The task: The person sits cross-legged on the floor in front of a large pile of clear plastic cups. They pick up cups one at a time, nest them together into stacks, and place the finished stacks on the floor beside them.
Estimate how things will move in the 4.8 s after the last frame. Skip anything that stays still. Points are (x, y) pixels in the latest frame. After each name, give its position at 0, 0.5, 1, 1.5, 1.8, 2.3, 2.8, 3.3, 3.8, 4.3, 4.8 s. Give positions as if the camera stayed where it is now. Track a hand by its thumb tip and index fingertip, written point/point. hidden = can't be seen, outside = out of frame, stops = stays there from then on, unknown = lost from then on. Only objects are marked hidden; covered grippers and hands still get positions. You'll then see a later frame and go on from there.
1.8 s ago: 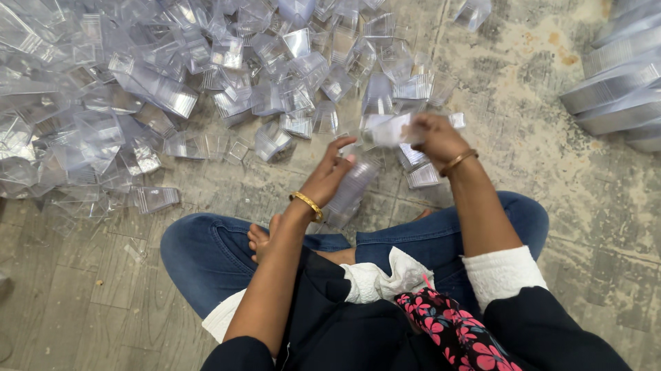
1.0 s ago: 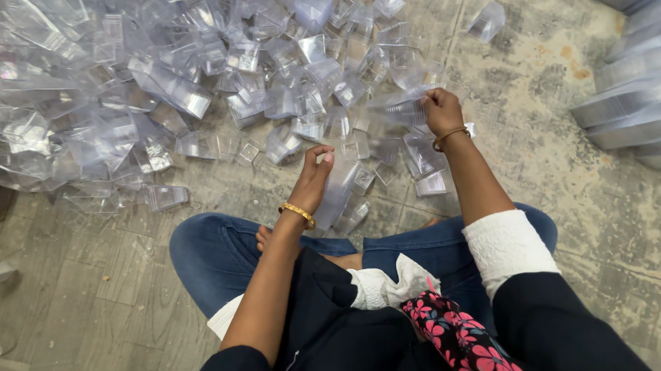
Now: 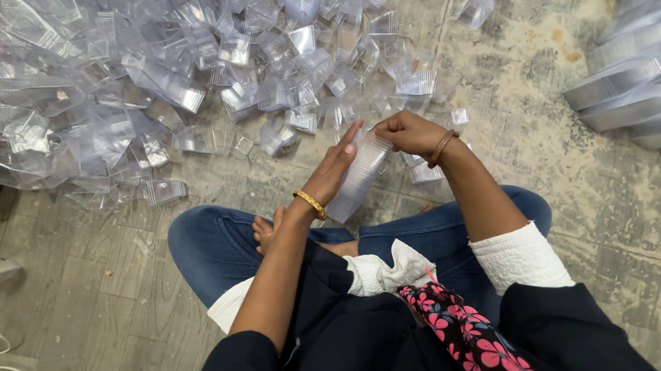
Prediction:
tall stack of clear cups: (357, 177) (342, 153) (338, 186) (548, 122) (593, 107) stops
stack of clear cups: (415, 142) (415, 142) (415, 142) (415, 142) (415, 142) (412, 139) (407, 183) (379, 202) (374, 197) (365, 204) (392, 162)
left hand: (351, 146)/(358, 123) (308, 127)/(315, 106) (317, 145)/(347, 139) (321, 152)/(344, 153) (319, 156)/(339, 157) (340, 152)/(356, 152) (371, 164)/(373, 150) (379, 166)/(390, 168) (376, 168)/(372, 156) (377, 173)/(369, 148) (348, 167)/(326, 147)
right hand: (375, 134)/(368, 138) (350, 201)/(365, 164) (335, 239)/(347, 148) (588, 116)/(558, 116) (621, 99)/(596, 100) (411, 131)/(410, 125) (411, 171)/(403, 165) (390, 216)/(377, 174) (392, 209)/(381, 170) (385, 212)/(375, 173) (389, 176)/(400, 140)

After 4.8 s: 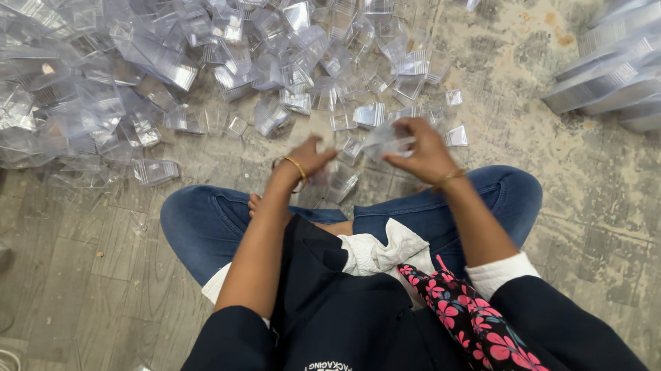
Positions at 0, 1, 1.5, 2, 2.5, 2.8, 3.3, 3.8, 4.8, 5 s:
stack of clear cups: (386, 142) (352, 182) (382, 170) (341, 161) (329, 150) (345, 160) (354, 152) (342, 154) (338, 163) (345, 178)
clear square cup: (336, 183) (323, 197) (343, 205) stops
short stack of clear cups: (410, 64) (410, 64) (410, 64) (410, 64) (410, 64) (410, 64) (410, 64) (414, 71) (410, 90) hidden
left hand: (342, 153)/(320, 134) (336, 188)/(341, 166) (333, 141)/(338, 146) (337, 133)/(345, 127) (326, 132)/(327, 126) (359, 154)/(353, 134) (355, 156)/(348, 128) (336, 142)/(344, 141) (337, 143)/(340, 138) (350, 163)/(353, 144)
right hand: (383, 160)/(394, 124) (356, 197)/(356, 166) (380, 192)/(383, 153) (381, 150)/(382, 136) (434, 136)/(432, 132) (411, 130)/(413, 124) (435, 120)/(444, 115) (425, 77)/(435, 67) (428, 105)/(426, 104) (380, 161)/(371, 157)

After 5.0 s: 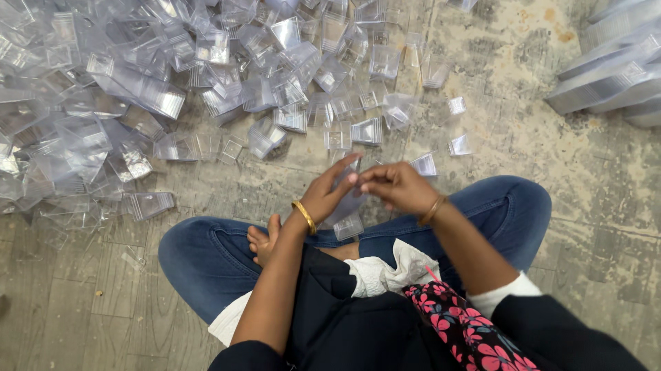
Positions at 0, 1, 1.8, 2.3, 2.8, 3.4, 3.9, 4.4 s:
stack of clear cups: (346, 196) (326, 182) (348, 190) (333, 181) (325, 168) (306, 175) (474, 121) (618, 94)
clear square cup: (348, 227) (348, 227) (348, 227) (348, 227) (348, 227) (348, 227) (348, 227) (335, 236)
short stack of clear cups: (367, 132) (367, 132) (367, 132) (358, 114) hidden hidden hidden hidden
short stack of clear cups: (398, 113) (398, 113) (363, 161) hidden hidden hidden hidden hidden
left hand: (350, 176)/(351, 155) (318, 151)/(326, 151) (345, 166)/(340, 139) (313, 145)/(332, 135) (300, 142)/(305, 114) (297, 148)/(319, 132) (316, 167)/(320, 156) (332, 244)/(334, 219)
right hand: (380, 171)/(370, 167) (450, 114)/(444, 109) (363, 145)/(361, 140) (376, 127)/(372, 119) (332, 205)/(340, 159) (315, 230)/(325, 141) (490, 127)/(487, 108) outside/(625, 65)

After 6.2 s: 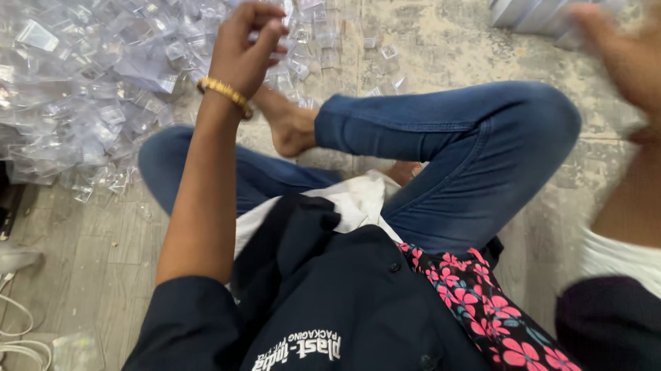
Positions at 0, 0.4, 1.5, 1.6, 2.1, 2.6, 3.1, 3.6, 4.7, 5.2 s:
stack of nested clear cups: (244, 2) (244, 2) (244, 2) outside (270, 23) (232, 27) (291, 70) (284, 54) (275, 68) (281, 75)
left hand: (278, 26)/(281, 21) (295, 25)/(286, 16) (272, 63)/(259, 66) (253, 29)/(240, 30) (290, 68)/(273, 32) (251, 76)/(225, 63) (294, 88)/(297, 91) (290, 85)/(288, 76) (306, 93)/(301, 88) (312, 99)/(302, 99)
right hand: (541, 53)/(583, 8) (372, 106)/(395, 59) (363, 100)/(379, 76) (360, 108)/(373, 87) (352, 109)/(362, 85) (327, 190)/(312, 178) (317, 115)/(320, 85) (315, 116)/(323, 77) (324, 107)/(319, 87) (322, 108)/(319, 94)

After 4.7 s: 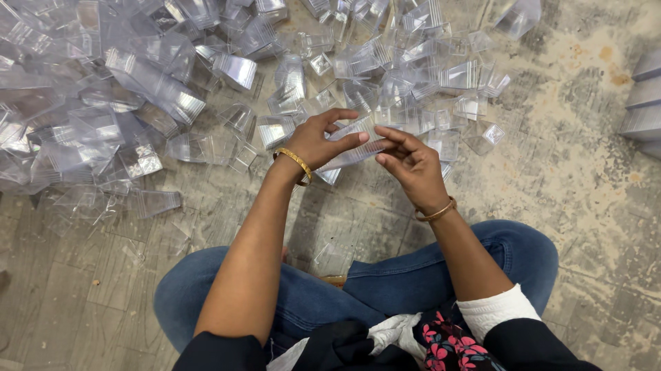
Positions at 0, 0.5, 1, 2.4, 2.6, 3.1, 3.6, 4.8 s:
stack of nested clear cups: (349, 144) (351, 147) (352, 142) (333, 151) (343, 152) (348, 155) (320, 165) (343, 176)
clear square cup: hidden hidden hidden (371, 177) (378, 181) (378, 181) (386, 166) hidden
left hand: (366, 142)/(356, 116) (369, 144)/(351, 123) (370, 139)/(353, 112) (341, 143)/(339, 120) (354, 142)/(355, 123) (363, 152)/(364, 128) (332, 152)/(324, 127) (364, 144)/(358, 146)
right hand: (380, 159)/(381, 129) (378, 158)/(378, 135) (382, 151)/(383, 132) (366, 186)/(368, 171) (382, 168)/(383, 144) (378, 170)/(377, 146) (377, 169)/(392, 140) (421, 158)/(447, 155)

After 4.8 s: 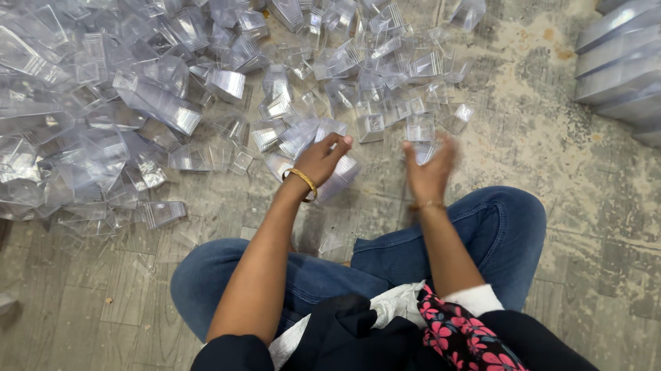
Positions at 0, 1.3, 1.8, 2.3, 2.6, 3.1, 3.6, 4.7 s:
stack of nested clear cups: (335, 175) (326, 166) (335, 167) (338, 170) (336, 170) (327, 164) (329, 158) (356, 173)
left hand: (350, 142)/(346, 147) (336, 132)/(331, 130) (344, 140)/(340, 134) (348, 144)/(335, 140) (348, 145)/(334, 137) (326, 126)/(322, 126) (305, 111)/(329, 110) (332, 134)/(354, 129)
right hand: (405, 154)/(429, 148) (434, 131)/(442, 121) (432, 123)/(431, 124) (397, 134)/(401, 122) (393, 132)/(397, 122) (366, 99)/(377, 78) (375, 147)/(369, 126) (365, 216)/(379, 142)

